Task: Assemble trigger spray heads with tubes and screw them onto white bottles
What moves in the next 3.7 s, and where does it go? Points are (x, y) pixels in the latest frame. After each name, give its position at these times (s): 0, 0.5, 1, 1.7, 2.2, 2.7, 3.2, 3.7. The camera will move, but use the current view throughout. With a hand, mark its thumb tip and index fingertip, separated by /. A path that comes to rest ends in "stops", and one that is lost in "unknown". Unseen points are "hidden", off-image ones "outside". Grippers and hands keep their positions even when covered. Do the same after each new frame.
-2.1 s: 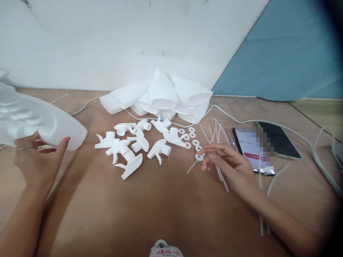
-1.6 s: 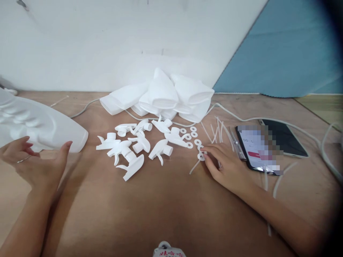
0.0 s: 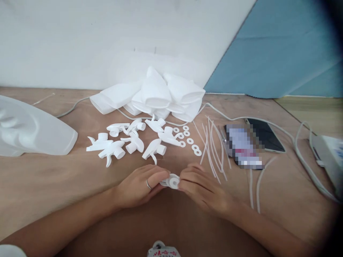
white trigger spray head: (170, 181) (169, 180) (169, 182) (169, 181) (169, 181) (169, 185) (170, 195) (170, 193)
thin translucent tube: hidden hidden hidden hidden (212, 147) (242, 138) (207, 150) (211, 144)
left hand: (164, 185)/(173, 177) (165, 188)/(170, 181) (164, 185)/(169, 185) (165, 187)/(172, 171) (165, 187)/(173, 172) (166, 192)/(175, 175) (171, 213)/(177, 186) (173, 208)/(178, 190)
right hand: (186, 186)/(179, 188) (176, 188)/(172, 183) (176, 187)/(174, 187) (215, 146)/(206, 141) (217, 147)/(210, 146) (207, 162)/(211, 159) (188, 171)/(191, 169) (179, 175)/(179, 180)

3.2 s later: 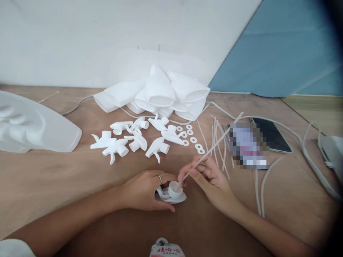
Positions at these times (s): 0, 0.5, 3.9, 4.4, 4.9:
white trigger spray head: (173, 193) (173, 192) hidden hidden (325, 135)
thin translucent tube: (212, 148) (216, 143) hidden hidden (248, 147)
white plastic bottle: (160, 87) (160, 87) (136, 150) (126, 141) (144, 152)
left hand: (174, 211)/(180, 185) (176, 206)/(181, 189) (98, 144)/(107, 136) (93, 142)/(102, 133) (109, 147)/(118, 142)
right hand: (191, 169)/(195, 167) (183, 173)/(182, 179) unknown

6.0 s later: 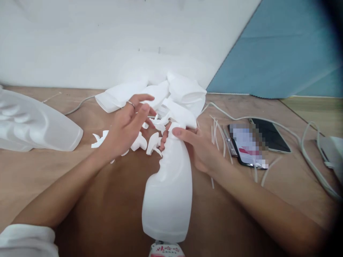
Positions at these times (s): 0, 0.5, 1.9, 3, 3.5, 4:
white trigger spray head: (180, 114) (171, 117) (175, 119) (188, 113) hidden hidden
white plastic bottle: (169, 189) (168, 189) (172, 190) (167, 185) (93, 150) (49, 130)
left hand: (154, 107)/(158, 105) (165, 112)/(166, 114) (169, 114)/(173, 115) (154, 210)/(157, 176) unknown
right hand: (172, 130)/(168, 136) (176, 127)/(163, 134) (176, 128)/(171, 140) (199, 129)/(167, 122) (209, 155)/(201, 146) (202, 155)/(198, 153)

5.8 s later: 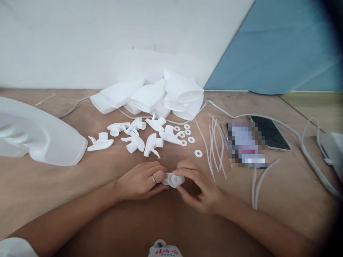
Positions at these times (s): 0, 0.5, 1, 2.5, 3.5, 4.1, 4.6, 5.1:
thin translucent tube: (254, 181) (254, 181) (254, 181) (261, 186) (236, 109) (210, 116) (180, 113) (176, 128)
left hand: (167, 188)/(166, 182) (166, 185)/(168, 181) (165, 184)/(171, 180) (162, 183)/(166, 180) (163, 185)/(170, 174) (164, 184)/(172, 164) (165, 182)/(172, 166) (165, 183)/(169, 169)
right hand: (182, 186)/(175, 174) (179, 185)/(175, 183) (174, 185)/(172, 182) (253, 164)/(255, 165) (212, 132)/(203, 141) (183, 146)/(178, 151) (167, 158)/(171, 166) (167, 161)/(168, 170)

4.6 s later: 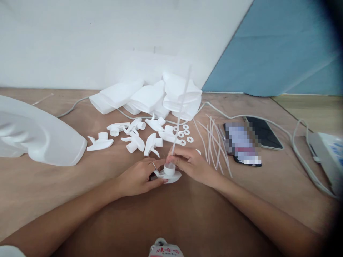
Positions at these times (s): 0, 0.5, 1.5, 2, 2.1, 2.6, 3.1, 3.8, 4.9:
white trigger spray head: (169, 174) (169, 176) (273, 138) (293, 131) (297, 130) (317, 122) (266, 125) (204, 96) (164, 120)
thin translucent tube: (181, 113) (177, 127) (283, 95) (258, 118) (254, 121) (239, 135) hidden hidden hidden
white plastic bottle: (182, 88) (182, 88) (181, 83) (144, 127) (131, 135) (133, 140) (184, 173) (184, 182) (172, 194)
left hand: (165, 181)/(172, 165) (165, 182)/(169, 168) (185, 105)/(196, 85) (105, 126)/(110, 115) (97, 136)/(101, 126) (104, 140)/(107, 132) (141, 168)/(141, 204) (182, 226)/(172, 160) (148, 144)/(151, 131)
right hand: (167, 157)/(171, 165) (167, 159)/(168, 169) (239, 143)/(270, 126) unknown

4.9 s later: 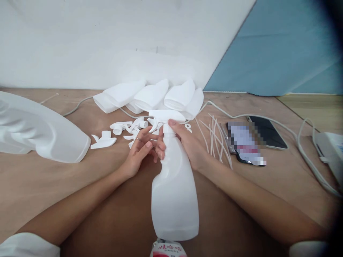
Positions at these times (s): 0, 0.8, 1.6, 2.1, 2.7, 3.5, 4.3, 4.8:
white trigger spray head: (167, 118) (161, 124) (163, 124) (163, 125) (163, 124) (169, 121) (71, 101) hidden
white plastic bottle: (174, 189) (168, 189) (164, 190) (163, 190) (165, 189) (168, 188) (116, 165) (46, 136)
left hand: (151, 142)/(153, 129) (153, 137)/(152, 133) (151, 136)/(153, 130) (151, 137)/(153, 131) (151, 136)/(153, 131) (149, 145)/(150, 149) (116, 190)/(107, 177) (75, 161)/(49, 171)
right hand: (170, 120)/(160, 134) (166, 127)/(161, 138) (170, 130)/(157, 134) (166, 129)/(159, 138) (166, 128)/(157, 141) (167, 125)/(165, 145) (151, 153)/(140, 137) (111, 156)/(104, 143)

